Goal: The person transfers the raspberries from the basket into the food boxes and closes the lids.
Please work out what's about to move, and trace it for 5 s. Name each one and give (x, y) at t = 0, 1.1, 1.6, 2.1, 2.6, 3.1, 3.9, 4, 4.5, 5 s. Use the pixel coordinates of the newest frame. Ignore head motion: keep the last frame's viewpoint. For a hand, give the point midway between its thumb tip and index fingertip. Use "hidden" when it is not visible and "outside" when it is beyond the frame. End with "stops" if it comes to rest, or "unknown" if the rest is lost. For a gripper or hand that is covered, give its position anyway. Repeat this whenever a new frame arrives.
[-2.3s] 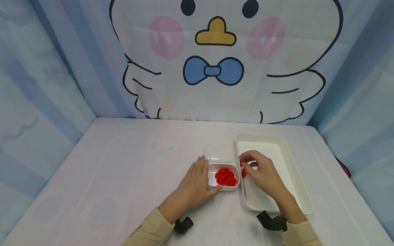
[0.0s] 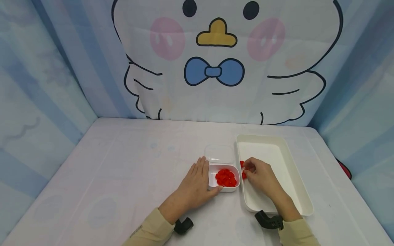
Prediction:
red raspberry: (244, 169) (247, 165) (247, 161) (244, 159) (238, 160) (234, 161) (224, 167) (223, 167) (212, 174) (212, 174)
right hand: (245, 168) (247, 162) (247, 158) (245, 156) (239, 157) (234, 159) (223, 165) (222, 166) (221, 168) (227, 163)

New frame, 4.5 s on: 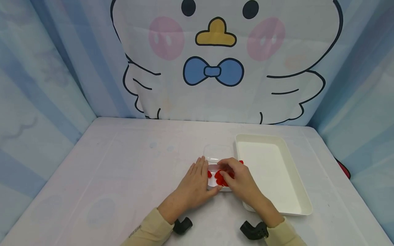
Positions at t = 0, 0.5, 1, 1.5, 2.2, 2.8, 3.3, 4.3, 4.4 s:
right hand: (220, 168) (226, 164) (243, 155) (244, 158) (242, 161) (244, 163) (246, 165) (246, 159) (245, 159)

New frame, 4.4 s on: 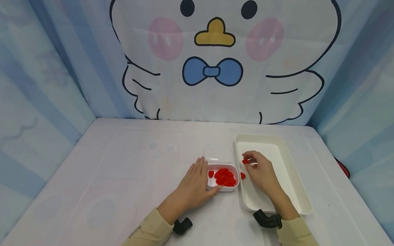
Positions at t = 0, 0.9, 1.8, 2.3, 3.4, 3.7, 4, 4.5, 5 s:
red raspberry: (245, 161) (241, 159) (235, 161) (227, 165) (210, 184) stops
right hand: (245, 159) (241, 157) (235, 159) (227, 163) (221, 169) (225, 166) (229, 163) (236, 159) (239, 158)

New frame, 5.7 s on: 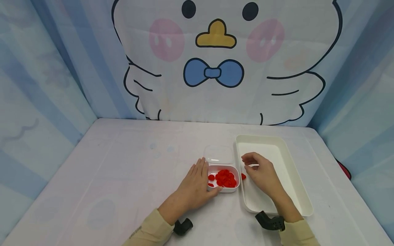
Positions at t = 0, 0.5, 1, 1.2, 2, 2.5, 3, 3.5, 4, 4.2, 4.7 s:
red raspberry: (244, 177) (244, 177) (244, 177) (243, 176) (244, 172) (246, 168) (247, 165) (246, 162) (243, 160) (242, 161) (237, 161)
right hand: (244, 161) (245, 166) (245, 170) (244, 173) (244, 171) (245, 166) (246, 161) (247, 158) (244, 157) (243, 157) (238, 159)

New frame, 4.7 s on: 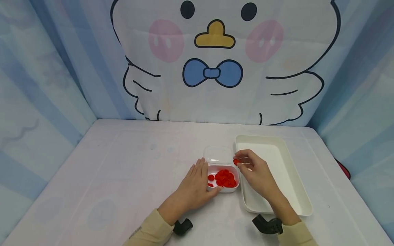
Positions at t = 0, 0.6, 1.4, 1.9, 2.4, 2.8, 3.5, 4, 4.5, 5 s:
red raspberry: (236, 161) (227, 166) (212, 182) (212, 182) hidden hidden hidden hidden hidden hidden
left hand: (215, 175) (215, 174) (215, 174) (215, 174) (211, 156) (211, 146) (208, 143) (209, 143) (208, 143) (206, 142)
right hand: (237, 159) (228, 164) (224, 167) (232, 160) (230, 152) (226, 148) (222, 149) (219, 152) (220, 153) (222, 149)

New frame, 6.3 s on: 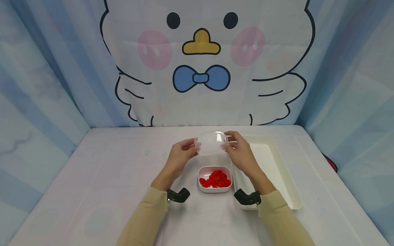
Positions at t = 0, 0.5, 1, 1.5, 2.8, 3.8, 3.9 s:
clear plastic food box lid: (212, 143) (212, 150) (214, 164) (214, 172) (214, 177) hidden hidden
left hand: (200, 142) (200, 149) (201, 167) (200, 173) (212, 178) stops
right hand: (225, 138) (226, 148) (230, 163) (231, 170) (218, 180) stops

